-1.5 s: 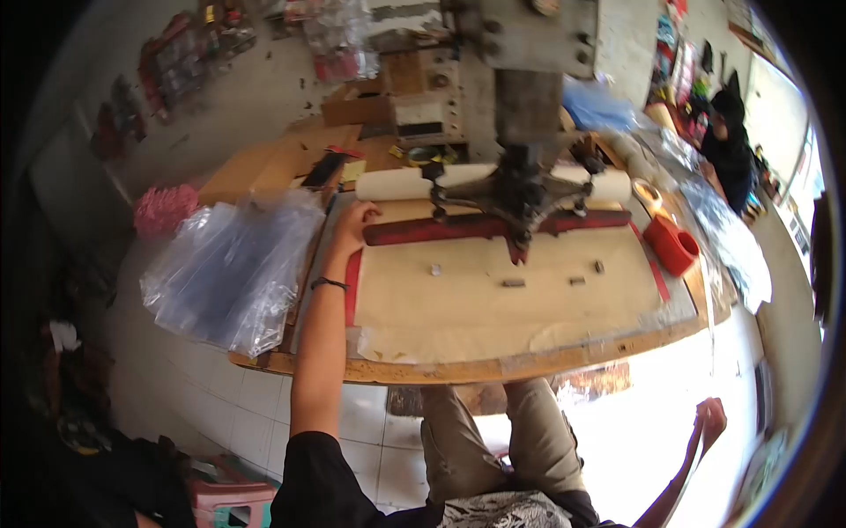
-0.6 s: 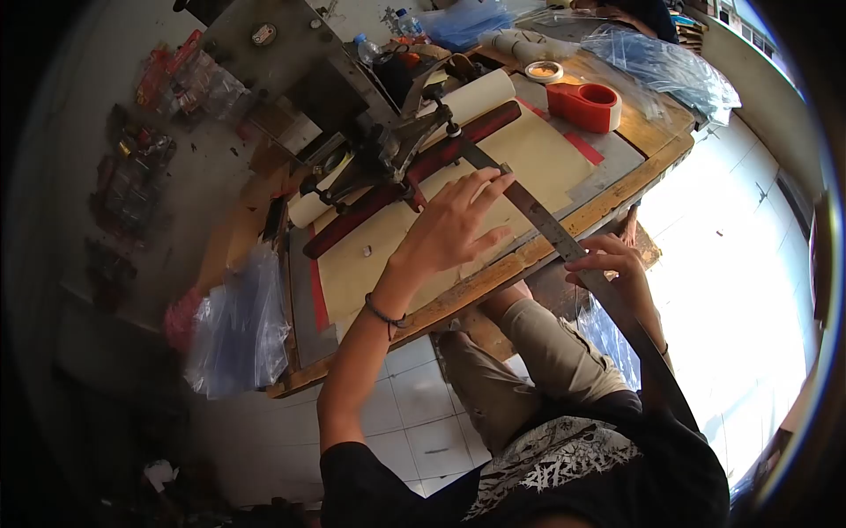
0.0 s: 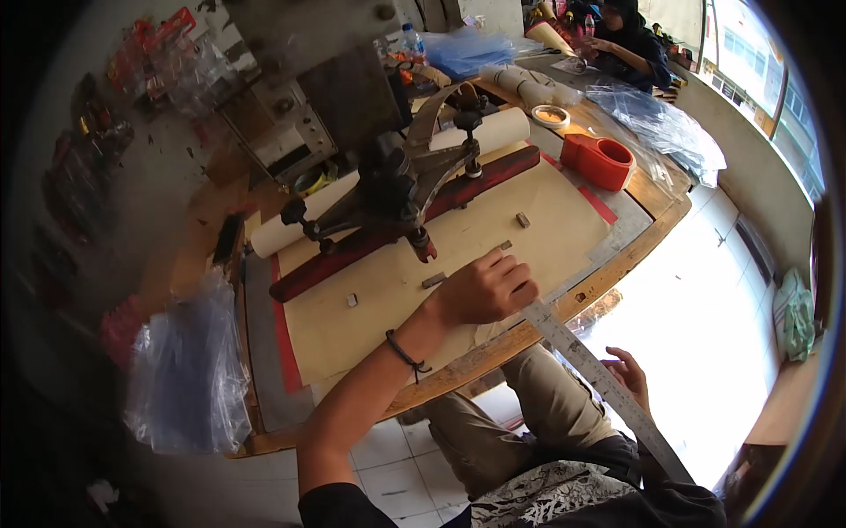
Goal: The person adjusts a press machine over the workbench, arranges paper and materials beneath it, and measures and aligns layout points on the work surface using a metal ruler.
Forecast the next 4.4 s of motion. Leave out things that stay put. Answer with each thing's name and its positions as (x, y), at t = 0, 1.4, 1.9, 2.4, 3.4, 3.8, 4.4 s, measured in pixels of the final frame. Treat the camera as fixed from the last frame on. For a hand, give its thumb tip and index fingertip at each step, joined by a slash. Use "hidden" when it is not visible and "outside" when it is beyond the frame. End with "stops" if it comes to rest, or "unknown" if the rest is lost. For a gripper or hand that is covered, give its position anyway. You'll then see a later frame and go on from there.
long metal ruler: (582, 359) (541, 364) (558, 341) (553, 346) stops
left hand: (523, 294)/(520, 290) (539, 312)/(525, 310) (540, 313)/(527, 316) (537, 312)/(527, 317) stops
right hand: (609, 368)/(607, 347) (518, 230)/(517, 207) (527, 232)/(520, 214) (526, 234)/(521, 212) (526, 233)/(523, 210) (529, 229)/(527, 208) (504, 256)/(498, 240)

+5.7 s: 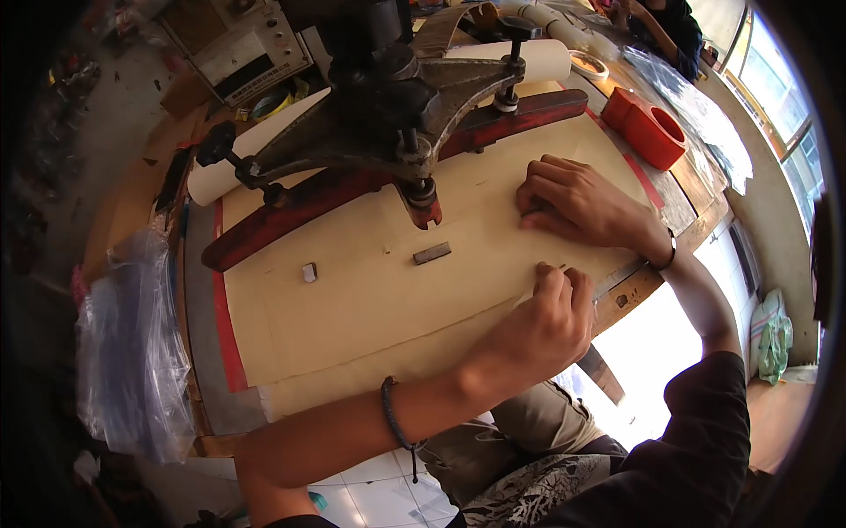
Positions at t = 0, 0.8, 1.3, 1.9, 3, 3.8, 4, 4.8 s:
left hand: (563, 310)/(549, 299) (560, 307)/(548, 297) (565, 305)/(551, 300) (563, 306)/(552, 305) stops
right hand: (527, 225)/(532, 205) (531, 200)/(533, 194) (583, 57)/(578, 61) (546, 24)/outside (540, 62)/(551, 7) (434, 272)/(416, 250) (435, 269)/(421, 252) (439, 261)/(419, 247)

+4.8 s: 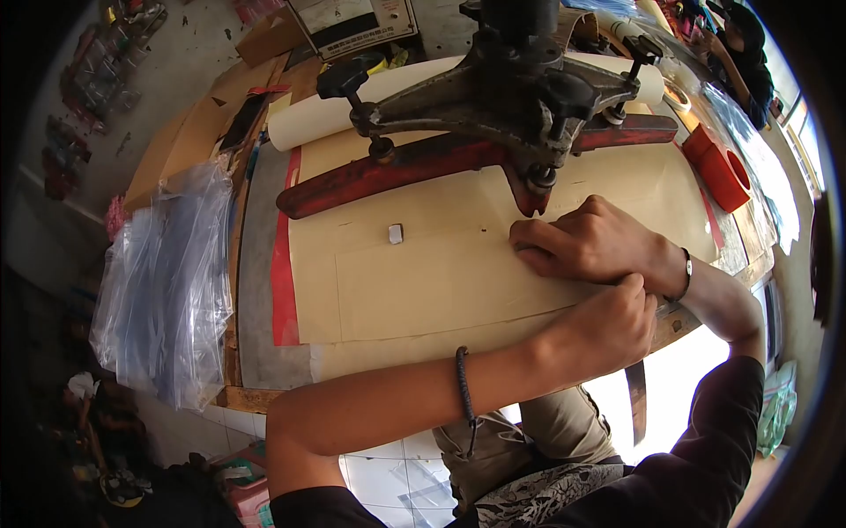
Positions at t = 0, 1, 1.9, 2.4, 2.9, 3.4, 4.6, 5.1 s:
long dark metal block: hidden (677, 123) (661, 52) (653, 55) (658, 54) hidden hidden (668, 59)
small silver metal block: (395, 234) (395, 234) (395, 234) (395, 234) (395, 234) (395, 234) hidden (693, 63)
right hand: (532, 251)/(518, 233) (700, 131)/(707, 113) (678, 50)/(669, 54) (675, 59)/(666, 45) (670, 63)/(668, 33) (412, 347)/(379, 306) (675, 98)/(691, 35) (689, 68)/(706, 53)

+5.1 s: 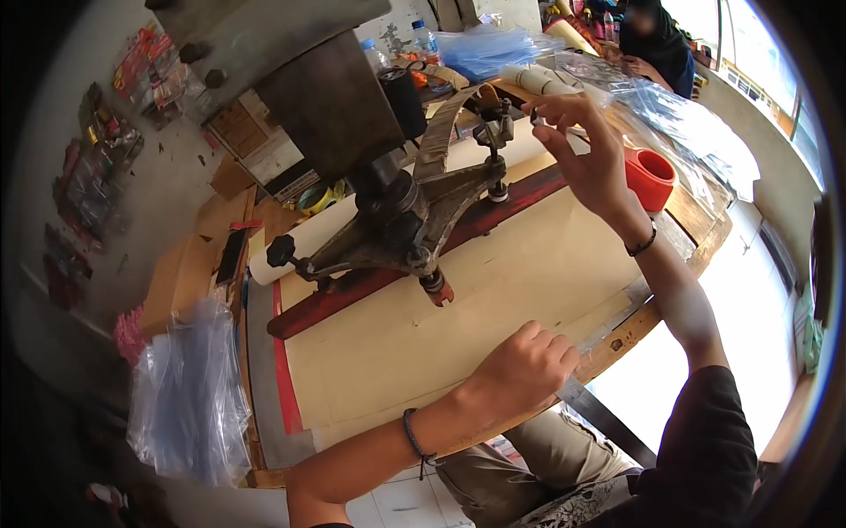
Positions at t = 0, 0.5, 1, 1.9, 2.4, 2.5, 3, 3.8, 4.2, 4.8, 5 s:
long metal ruler: (586, 403) (582, 400) (580, 401) (582, 396) (585, 387) (581, 389) (572, 404) (570, 408) (569, 410) (576, 399) (578, 400)
small silver metal block: (535, 117) (500, 142) (506, 143) (504, 147) stops
right hand: (528, 128)/(536, 105) (504, 160)/(505, 138) (512, 153)/(513, 132) (470, 343)/(485, 333) (470, 317)/(506, 305) (473, 319)/(507, 306) (469, 332)/(470, 322) (481, 363)/(441, 344) (474, 358)/(426, 347) (502, 318)/(480, 262) (517, 291)/(505, 242)

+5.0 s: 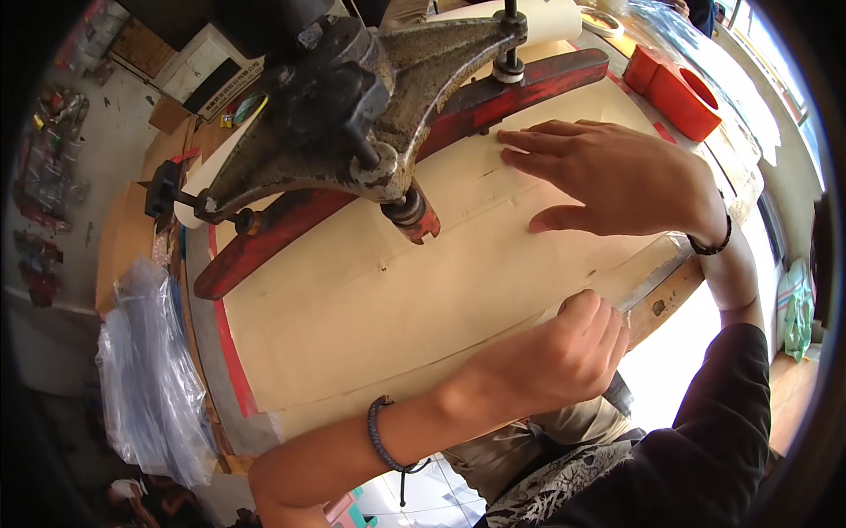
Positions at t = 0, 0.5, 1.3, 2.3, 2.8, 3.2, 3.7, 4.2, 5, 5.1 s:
long metal ruler: (617, 391) (610, 391) (603, 392) (608, 373) (608, 375) (607, 376) (607, 382) (610, 376) (651, 392) (650, 391)
left hand: (597, 326)/(569, 346) (583, 329)/(564, 344) (576, 330)/(571, 327) (583, 327)/(575, 328) (585, 328)/(576, 332) (583, 325)/(572, 332) (581, 325)/(571, 333) (576, 327)/(575, 325) (590, 326)/(633, 290) (598, 322)/(647, 275)
right hand: (536, 220)/(515, 146) (514, 295)/(479, 239) (501, 324)/(527, 293) (515, 297)/(524, 278) (523, 296)/(526, 276) (517, 293)/(525, 274) (497, 308)/(528, 280) (494, 293)/(510, 273) (645, 446)/(664, 394) (644, 449)/(660, 393)

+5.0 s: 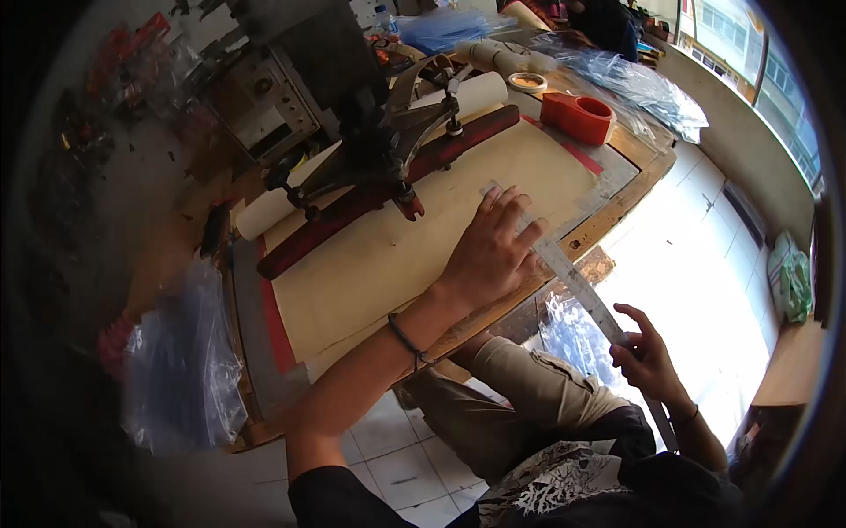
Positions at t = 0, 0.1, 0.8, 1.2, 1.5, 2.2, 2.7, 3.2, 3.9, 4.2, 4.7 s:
long metal ruler: (588, 298) (586, 296) (563, 270) (552, 266) (545, 262) (544, 261) (537, 261) (536, 264) (517, 235) stops
left hand: (521, 255)/(537, 223) (527, 253)/(542, 212) (524, 247)/(482, 184) (517, 236)/(482, 186) (515, 236)/(484, 192) (512, 234)/(479, 192) (518, 243)/(475, 190) (518, 243)/(479, 189) stops
right hand: (611, 353)/(613, 313) (607, 351)/(607, 310) (576, 297)/(563, 255) (562, 295)/(555, 254) (566, 302)/(557, 258) (566, 305)/(556, 258) (560, 296)/(544, 255) (480, 43)/(471, 40) (473, 97)/(456, 64) (464, 111)/(450, 78) (461, 99)/(446, 78)

